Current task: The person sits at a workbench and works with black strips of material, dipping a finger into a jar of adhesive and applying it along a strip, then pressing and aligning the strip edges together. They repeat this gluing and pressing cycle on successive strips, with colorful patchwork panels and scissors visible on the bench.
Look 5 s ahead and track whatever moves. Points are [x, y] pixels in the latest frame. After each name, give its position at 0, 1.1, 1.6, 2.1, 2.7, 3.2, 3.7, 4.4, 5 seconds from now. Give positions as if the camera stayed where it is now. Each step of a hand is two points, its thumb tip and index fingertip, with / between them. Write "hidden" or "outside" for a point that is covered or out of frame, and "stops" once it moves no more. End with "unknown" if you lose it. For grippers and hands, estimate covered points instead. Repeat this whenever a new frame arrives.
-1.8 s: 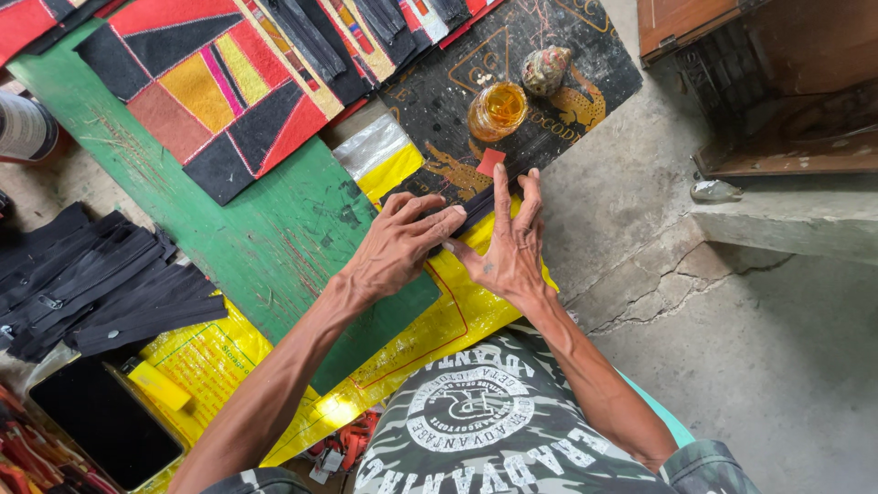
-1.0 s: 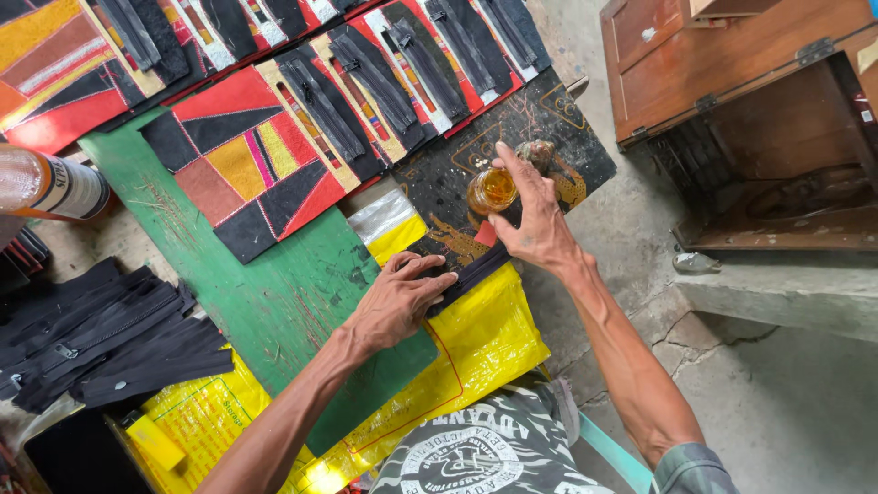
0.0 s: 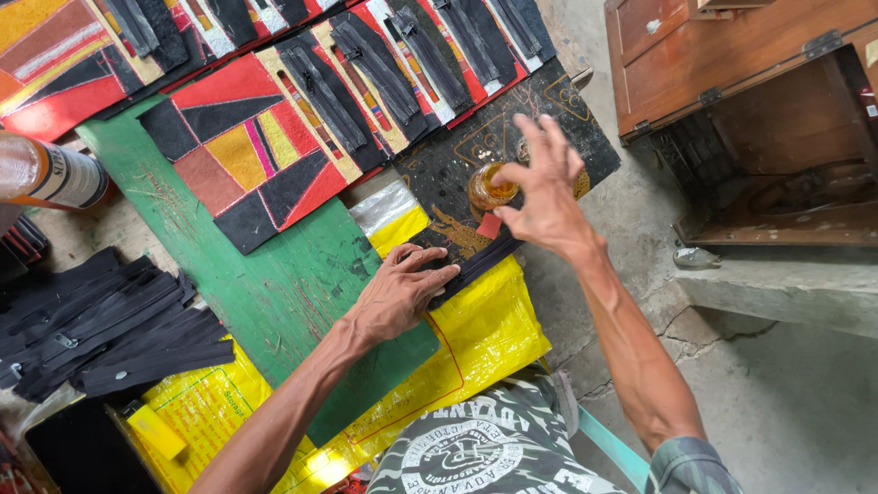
right hand: [499, 216]/[499, 194] [538, 271]/[528, 245] [531, 270]/[521, 243] [505, 296]/[486, 271] [478, 327]/[449, 299] [486, 323]/[456, 293] [549, 228]/[527, 211] [538, 204]/[506, 182] [552, 220]/[513, 183]

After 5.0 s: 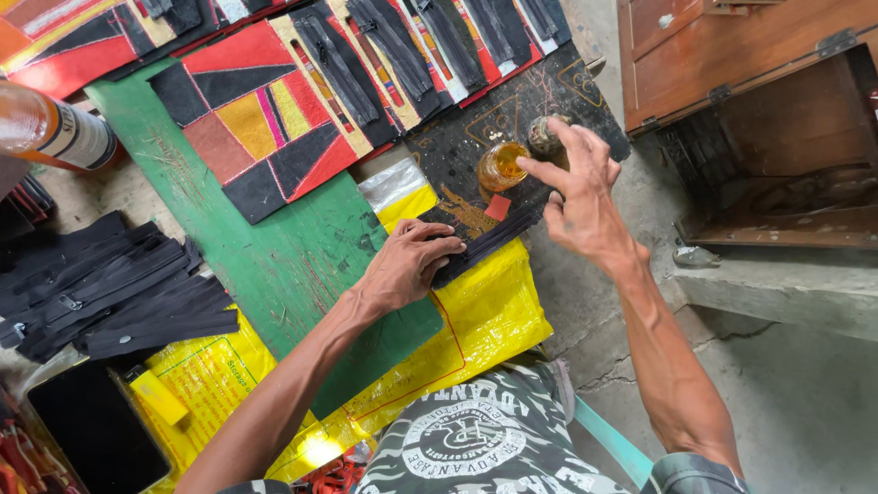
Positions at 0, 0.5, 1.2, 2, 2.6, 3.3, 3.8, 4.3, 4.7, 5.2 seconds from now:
right hand: [558, 205]/[522, 166] [555, 240]/[528, 232] [488, 294]/[472, 269] [463, 317]/[450, 278] [484, 324]/[458, 294] [490, 316]/[465, 278] [483, 319]/[452, 284] [552, 257]/[532, 219] [563, 263]/[530, 225] [564, 265]/[532, 224]

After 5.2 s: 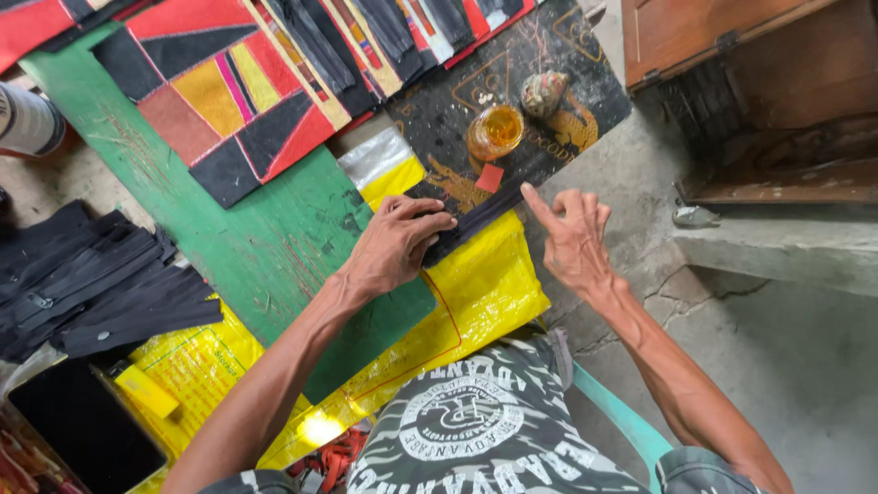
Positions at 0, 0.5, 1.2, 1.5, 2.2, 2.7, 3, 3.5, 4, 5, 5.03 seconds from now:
black zipper strip: [476, 220] [475, 219] [476, 220] [478, 217] [465, 224] [464, 229] [466, 241] [468, 216] [472, 217] [483, 212] [484, 212]
left hand: [425, 246]/[451, 225] [430, 242]/[451, 224] [431, 239]/[448, 224] [429, 233]/[437, 208] [437, 242]/[433, 227] [447, 251]/[449, 233] [417, 208]/[409, 180] [432, 245]/[432, 234] [441, 253]/[442, 242] [438, 252]/[479, 220] [437, 253]/[479, 221]
right hand: [560, 234]/[526, 191] [568, 243]/[527, 199] [579, 226]/[573, 188] [538, 225]/[537, 181] [489, 240]/[468, 193] [471, 241]/[446, 190] [502, 230]/[522, 166] [498, 198]/[528, 152] [504, 197]/[531, 152] [522, 193]/[549, 144] [522, 192]/[549, 144]

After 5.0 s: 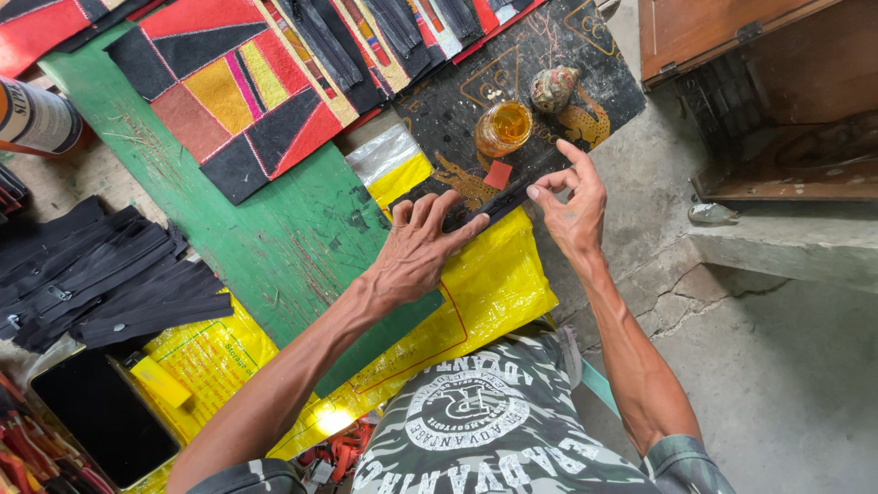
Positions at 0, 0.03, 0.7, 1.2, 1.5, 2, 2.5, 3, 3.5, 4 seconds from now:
right hand: [531, 191]/[559, 141] [531, 190]/[559, 141] [530, 190]/[555, 142] [529, 198]/[557, 158] [512, 210]/[551, 165] [503, 208]/[550, 159] [544, 172]/[560, 132] [503, 163]/[518, 137] [518, 160]/[519, 134] [534, 181]/[530, 133]

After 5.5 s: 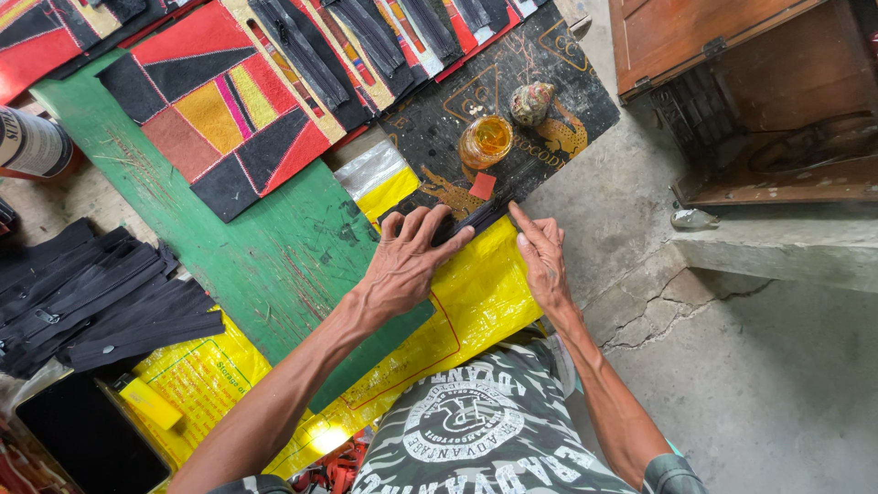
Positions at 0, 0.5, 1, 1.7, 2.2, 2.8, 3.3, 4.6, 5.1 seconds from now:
left hand: [429, 265]/[470, 229] [432, 260]/[440, 204] [403, 229]/[404, 191] [408, 238]/[412, 200] [420, 248]/[420, 202] stops
right hand: [520, 237]/[511, 209] [508, 252]/[495, 222] [492, 267]/[476, 236] [491, 267]/[478, 235] [488, 274]/[467, 252] [537, 185]/[516, 157] [521, 163]/[495, 149] [485, 297]/[453, 258] [484, 291]/[455, 252]

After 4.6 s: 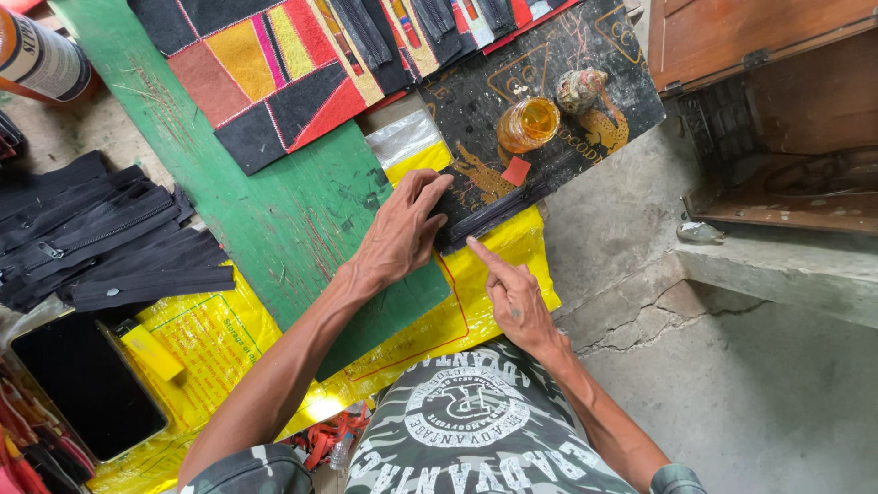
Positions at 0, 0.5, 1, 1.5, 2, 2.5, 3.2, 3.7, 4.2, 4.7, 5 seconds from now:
right hand: [498, 284]/[471, 241] [498, 278]/[475, 236] [487, 289]/[457, 244] [493, 289]/[471, 244] [488, 289]/[459, 242] [492, 294]/[466, 250] [570, 240]/[547, 190] [606, 177]/[583, 159] [581, 142]/[559, 152] [561, 222]/[543, 190] [562, 228]/[541, 187]

